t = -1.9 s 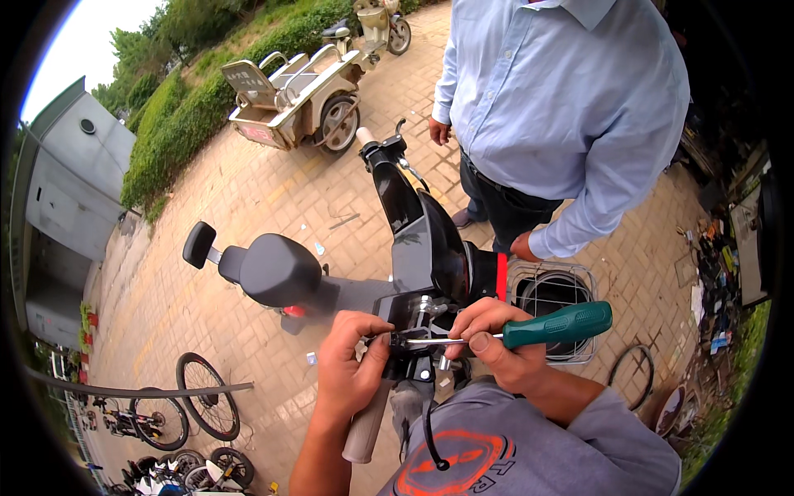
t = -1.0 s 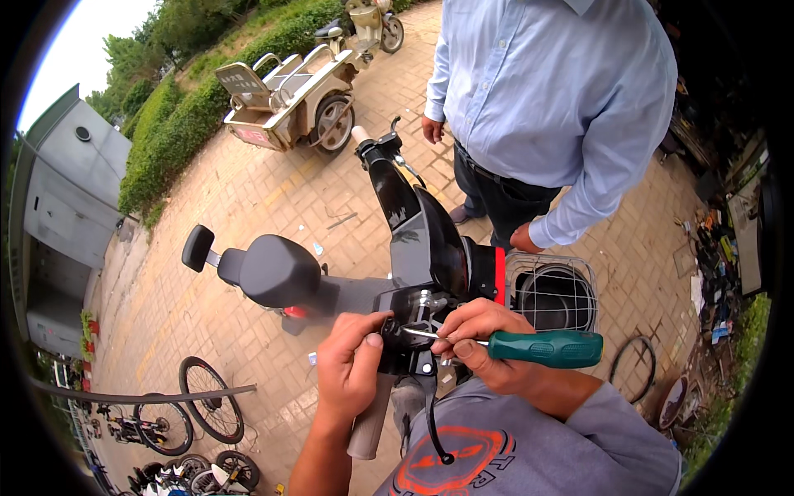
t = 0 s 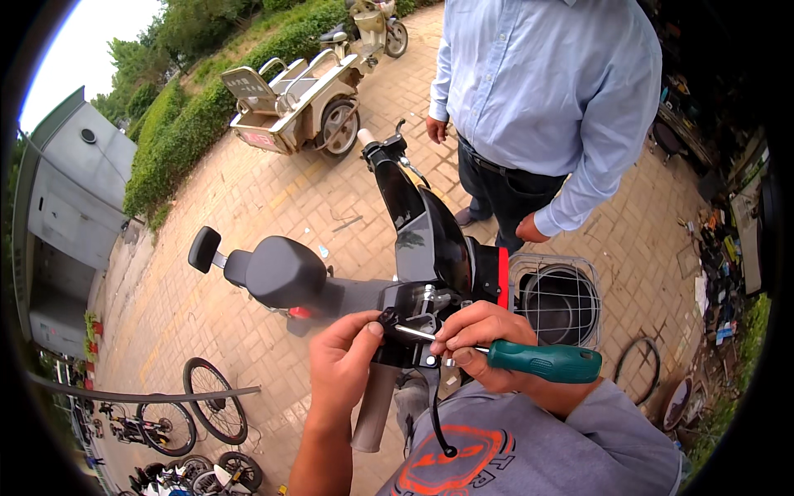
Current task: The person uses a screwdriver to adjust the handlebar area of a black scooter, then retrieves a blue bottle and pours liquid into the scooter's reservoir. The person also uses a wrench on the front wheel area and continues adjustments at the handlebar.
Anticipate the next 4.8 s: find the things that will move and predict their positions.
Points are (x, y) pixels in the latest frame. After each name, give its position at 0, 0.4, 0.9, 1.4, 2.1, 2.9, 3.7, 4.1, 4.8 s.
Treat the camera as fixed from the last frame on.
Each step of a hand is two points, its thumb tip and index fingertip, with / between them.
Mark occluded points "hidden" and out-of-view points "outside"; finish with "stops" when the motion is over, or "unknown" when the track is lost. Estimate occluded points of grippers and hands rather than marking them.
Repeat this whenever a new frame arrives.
green-handled screwdriver: (501, 353) (498, 352) (494, 350) (506, 358) (519, 340) (587, 306) (587, 285) (590, 301) (615, 383)
left hand: (377, 328)/(382, 317) (379, 325)/(385, 313) (379, 323)/(386, 314) (379, 320)/(385, 311) (374, 318)/(377, 309) (386, 336)/(391, 327) (402, 351)/(401, 309) (347, 341)/(345, 319) (331, 349)/(339, 345)

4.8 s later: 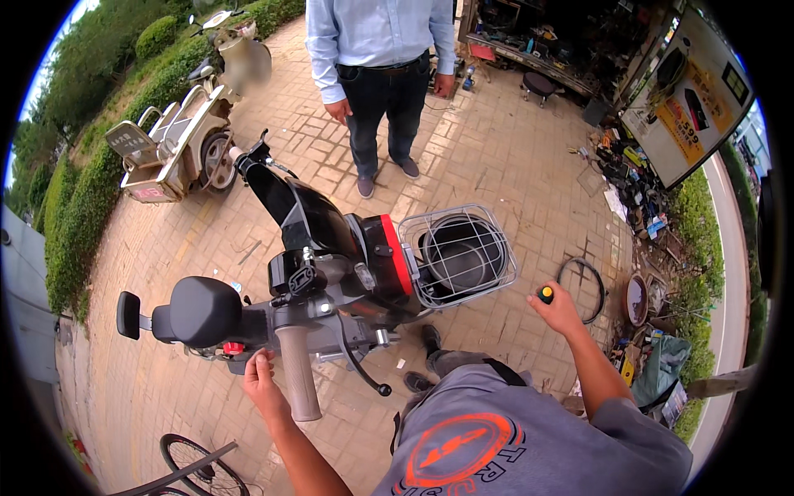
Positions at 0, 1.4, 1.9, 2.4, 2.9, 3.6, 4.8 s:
green-handled screwdriver: (546, 294) (613, 258) (590, 178) (560, 195) (555, 187) (579, 142) (614, 70)
left hand: (260, 356)/(266, 351) (469, 263)/(453, 271) (520, 165)/(517, 170) (490, 214)/(490, 220) (487, 217)/(488, 219) (569, 140)/(565, 146) (557, 69)/(556, 73)
right hand: (530, 300)/(542, 294) (610, 259)/(611, 254) (591, 179)/(589, 182) (560, 194)/(561, 198) (558, 187)/(559, 189) (579, 139)/(579, 146) (610, 68)/(610, 69)

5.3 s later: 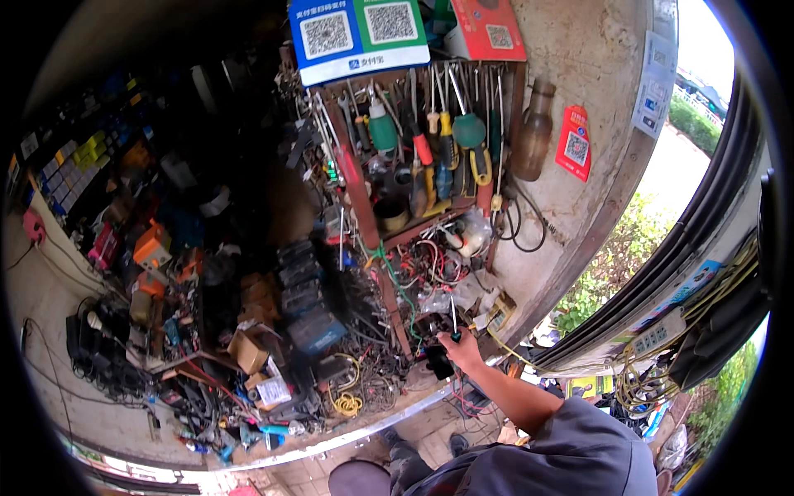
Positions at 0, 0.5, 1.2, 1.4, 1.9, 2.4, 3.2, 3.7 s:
green-handled screwdriver: (455, 327) (457, 144) (325, 369) (304, 374) (202, 330) (201, 327) (205, 334) (237, 367)
blue plastic bottle: hidden hidden (344, 255) (344, 255) (344, 255) (351, 251) (290, 299) (212, 314)
left hand: outside (327, 424)/(328, 423) (331, 388)/(340, 381) (310, 384)/(311, 384) (210, 336)/(203, 333) (209, 334)/(197, 318) (214, 337)/(203, 328) (260, 355)/(263, 346)
right hand: (441, 334)/(449, 334) (449, 161)/(461, 147) (318, 374)/(324, 369) (311, 365)/(316, 360) (357, 284)/(370, 281) (356, 258)/(374, 258) (316, 325)/(326, 317) (252, 334)/(258, 313)

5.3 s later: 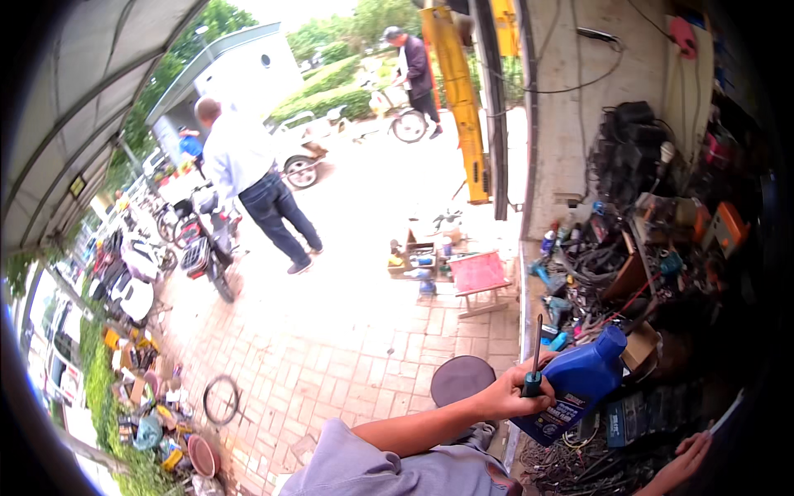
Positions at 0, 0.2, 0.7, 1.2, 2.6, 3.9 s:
green-handled screwdriver: (533, 370) (433, 370) (258, 335) (205, 305) (171, 249) (171, 252)
blue plastic bottle: (571, 387) (446, 386) (229, 313) (190, 271) (175, 222) (183, 239)
small silver wrench: hidden (631, 387) (358, 344) hidden (200, 215) (188, 196)
left hand: (541, 407)/(547, 403) (452, 403)/(458, 398) (268, 346)/(271, 343) (213, 303)/(215, 300) (182, 244)/(179, 247) (180, 250)/(177, 256)
right hand: (694, 422)/(684, 419) (633, 399)/(627, 400) (354, 349)/(359, 347) (225, 299)/(231, 288) (196, 216)/(199, 220) (191, 198)/(191, 197)

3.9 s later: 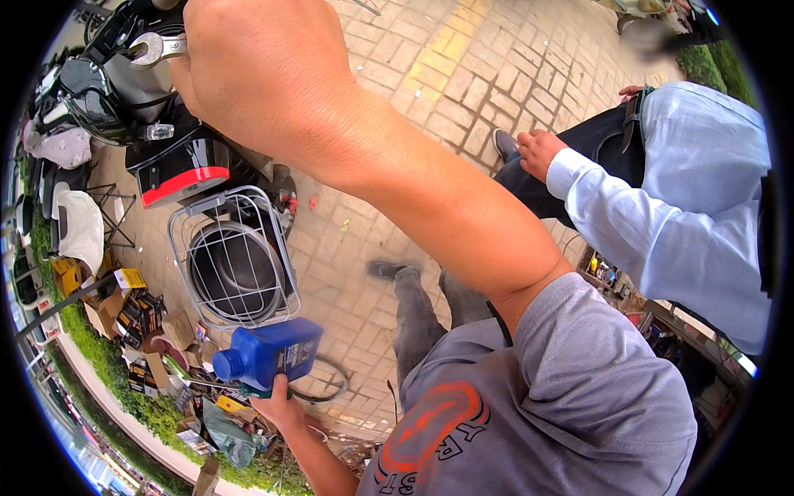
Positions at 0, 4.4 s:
blue plastic bottle: (273, 352) (169, 342)
small silver wrench: (174, 47) (314, 195)
left hand: (279, 377)/(250, 363) (198, 365)/(177, 371)
right hand: (209, 58)/(210, 44) (312, 196)/(313, 199)

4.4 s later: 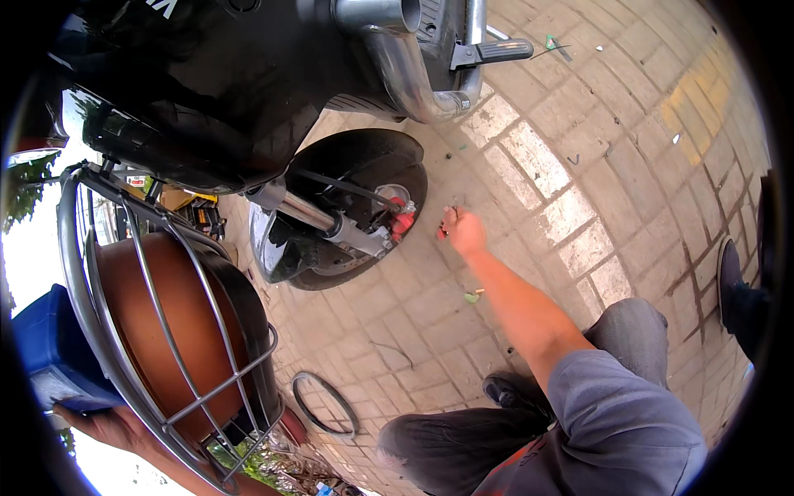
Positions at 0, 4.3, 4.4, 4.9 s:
blue plastic bottle: (56, 353) hidden (74, 346) (47, 345)
small silver wrench: (450, 216) (415, 208) (418, 209) (556, 301)
right hand: (446, 217)/(445, 221) (399, 216)/(404, 225) (402, 212)/(406, 224) (526, 309)/(532, 324)

